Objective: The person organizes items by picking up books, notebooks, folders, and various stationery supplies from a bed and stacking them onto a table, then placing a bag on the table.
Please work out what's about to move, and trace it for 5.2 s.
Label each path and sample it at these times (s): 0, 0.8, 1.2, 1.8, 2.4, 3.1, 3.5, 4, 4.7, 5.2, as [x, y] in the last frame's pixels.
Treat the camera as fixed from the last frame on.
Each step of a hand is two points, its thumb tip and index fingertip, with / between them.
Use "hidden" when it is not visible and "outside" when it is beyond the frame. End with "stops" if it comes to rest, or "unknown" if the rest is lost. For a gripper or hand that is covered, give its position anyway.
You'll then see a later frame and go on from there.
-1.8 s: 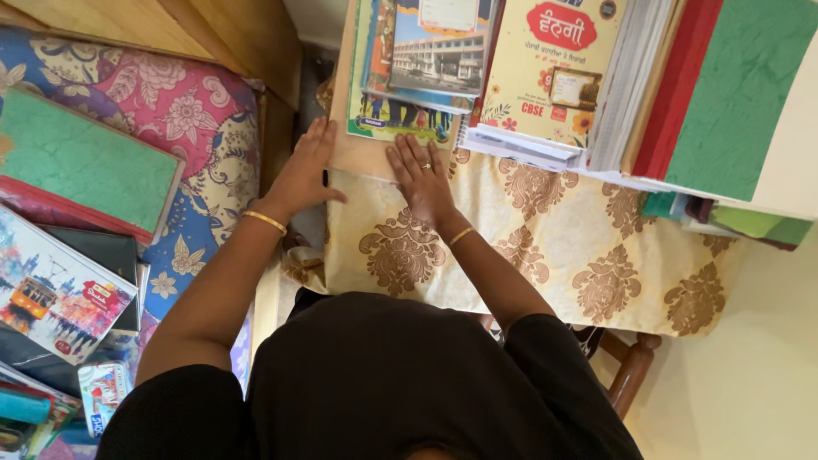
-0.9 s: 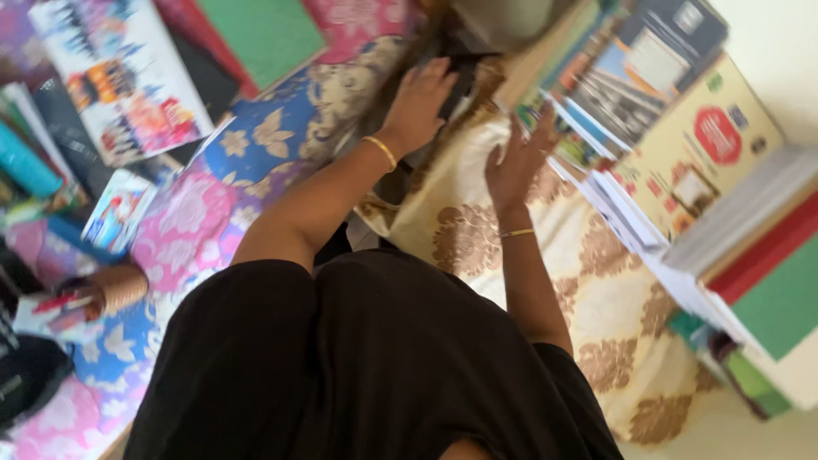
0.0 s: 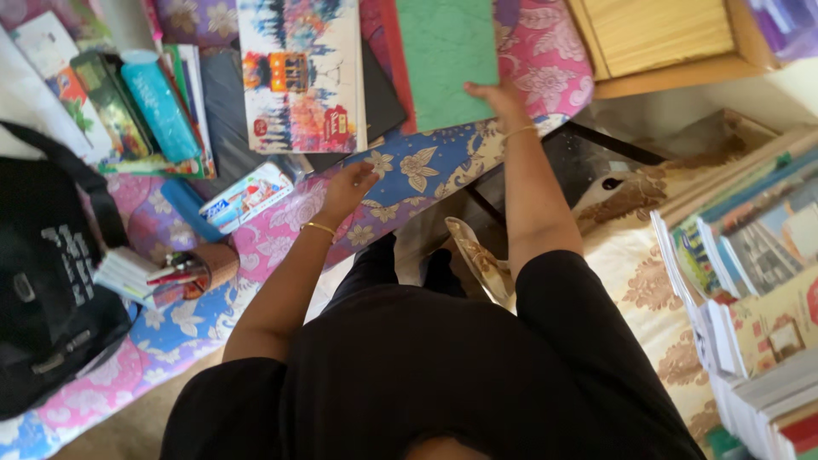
green register with red spine: [444, 57] [647, 271] outside outside outside stops
tram-cover sketchbook with black book: [304, 70] [304, 70] [304, 70] [304, 70] [304, 70] [317, 79] [327, 64] [337, 64] [389, 107] [642, 231]
left hand: [374, 178]/[369, 169] [579, 249]/[583, 225] [804, 447]/outside outside [714, 356]/[792, 320] [320, 163]/[288, 137] [296, 102]/[254, 77] [311, 96]/[276, 79] [328, 103]/[346, 107] [629, 223]/[632, 207]
right hand: [466, 87]/[480, 75] [623, 349]/[629, 320] outside outside [795, 360]/outside [376, 150]/[382, 126] [358, 143]/[386, 106] [355, 102]/[391, 86] [416, 159]/[423, 137] [689, 326]/[730, 290]

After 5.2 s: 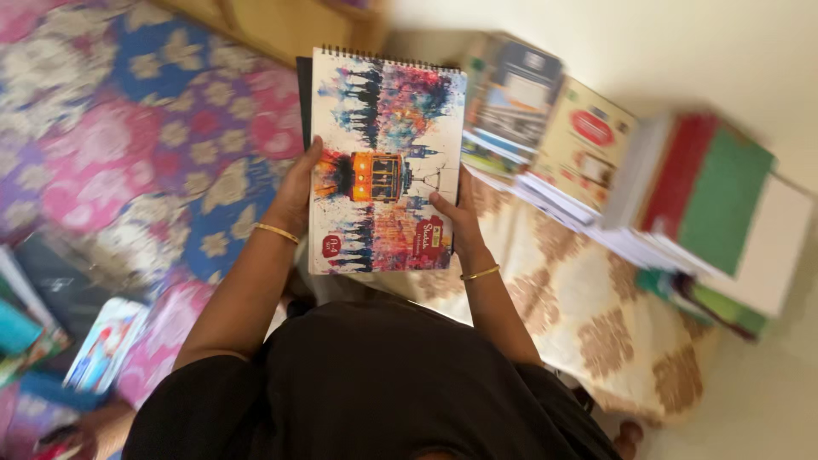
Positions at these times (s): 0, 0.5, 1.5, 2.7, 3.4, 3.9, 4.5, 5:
tram-cover sketchbook with black book: [386, 164] [597, 243] [518, 313] [546, 287] [716, 313] outside [734, 292] [746, 286]
brown paper-covered notebook: hidden hidden [522, 252] [541, 303] [704, 330] outside [752, 257] [765, 250]
left hand: [329, 157]/[336, 148] [528, 235]/[548, 192] [475, 276]/[504, 248] [544, 266]/[549, 205] [687, 316]/[727, 260] [797, 269]/[812, 212] [611, 311]/[637, 284] [448, 212]/[447, 185]
right hand: [430, 196]/[449, 157] [566, 256]/[592, 239] [557, 294]/[550, 277] [621, 316]/[592, 287] [675, 354]/[690, 357] outside [747, 253]/[776, 266] [572, 227]/[573, 223]

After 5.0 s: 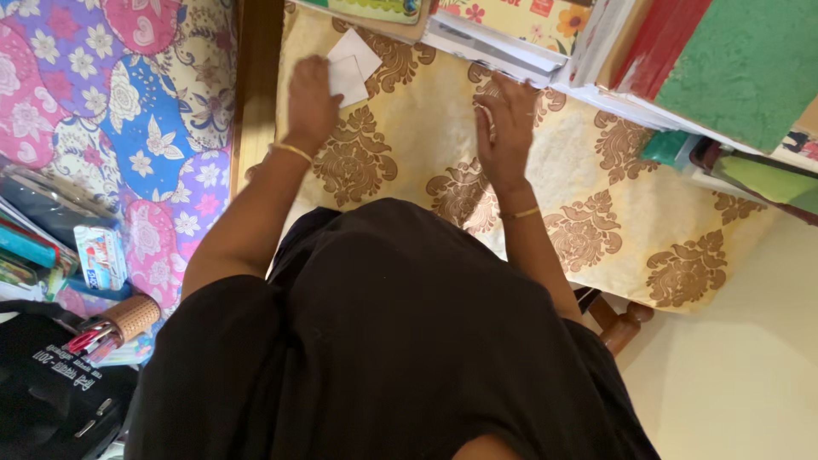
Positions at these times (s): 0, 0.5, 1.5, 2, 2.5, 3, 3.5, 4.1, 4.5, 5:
white paper slips: [349, 66] [422, 78] outside outside stops
left hand: [342, 96]/[325, 58] [414, 84]/[413, 62] [777, 127]/outside [584, 134]/[617, 72] [155, 270]/[103, 268] [131, 353]/[91, 366] [46, 348]/[18, 355] outside [10, 318]/[10, 316] outside/[3, 300]
right hand: [479, 107]/[479, 101] [431, 122]/[446, 86] outside [687, 105]/[731, 81] [160, 259]/[137, 243] [127, 314]/[105, 307] [100, 285]/[73, 271] outside outside [2, 286]/[30, 269]

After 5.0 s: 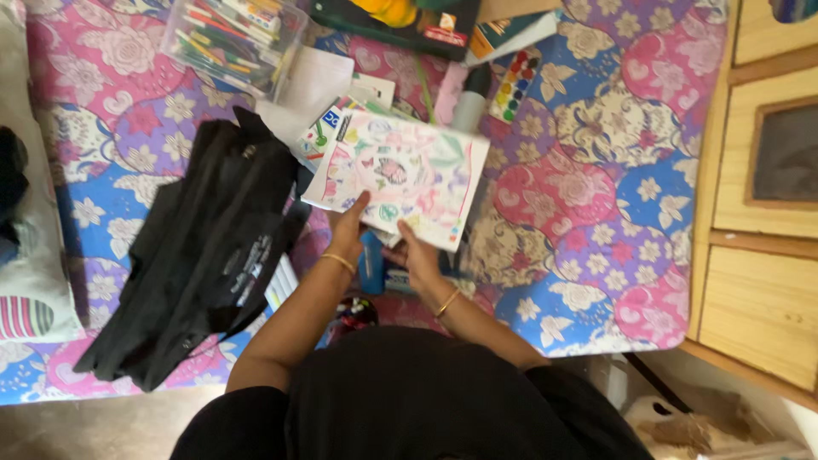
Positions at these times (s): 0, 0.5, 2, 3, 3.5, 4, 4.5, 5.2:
butterfly-cover notebook: [403, 175] [417, 211] outside outside outside stops
plastic-wrapped dark grey paper pack: [451, 238] [451, 238] [451, 238] [451, 238] [451, 238] [451, 238] [451, 238] [452, 221]
left hand: [369, 195]/[353, 184] [385, 219]/[372, 195] outside outside outside [578, 428]/[603, 386] [449, 344]/[436, 305] [361, 228]/[336, 226]
right hand: [401, 219]/[404, 217] [486, 233]/[485, 222] outside outside outside [589, 434]/[614, 422] [466, 340]/[476, 320] [446, 249]/[458, 228]

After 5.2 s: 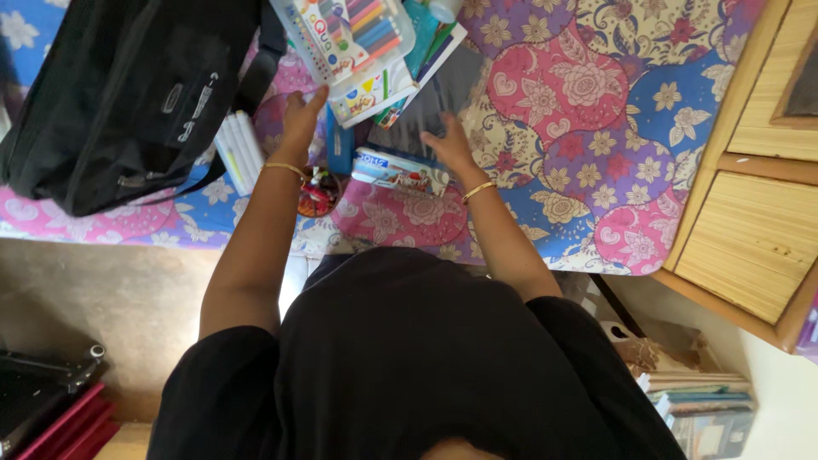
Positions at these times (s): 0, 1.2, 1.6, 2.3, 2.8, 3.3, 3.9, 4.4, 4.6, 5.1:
plastic-wrapped dark grey paper pack: [435, 105] [598, 222] [652, 387] outside outside outside outside outside outside hidden
left hand: [328, 91]/[303, 91] [544, 196]/[561, 180] [628, 392]/[643, 365] outside outside outside outside outside outside [528, 402]/[578, 392]
right hand: [424, 137]/[442, 117] [620, 261]/[624, 236] outside outside outside outside outside outside outside [532, 433]/[560, 421]

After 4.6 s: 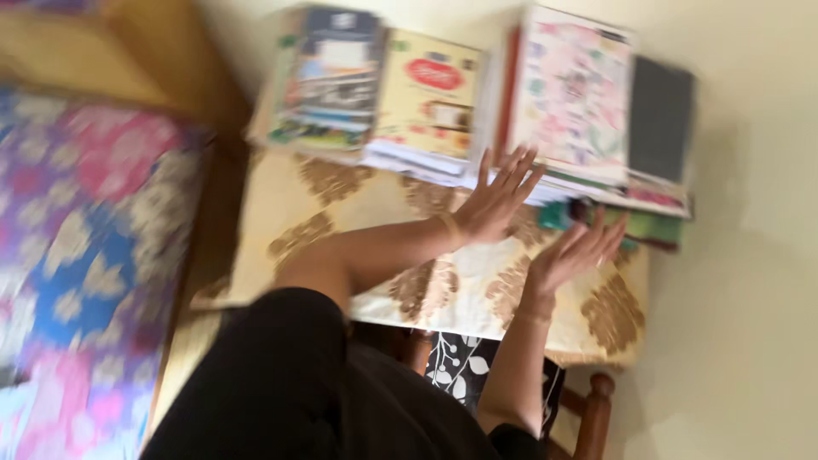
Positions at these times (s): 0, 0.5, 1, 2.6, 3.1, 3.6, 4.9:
green smiley folder with papers: hidden hidden hidden outside outside outside [55, 268]
left hand: [508, 230]/[536, 167] [102, 384]/outside outside outside outside outside [3, 299]/[10, 313]
right hand: [574, 226]/[593, 209] [139, 382]/[137, 338] outside outside unknown

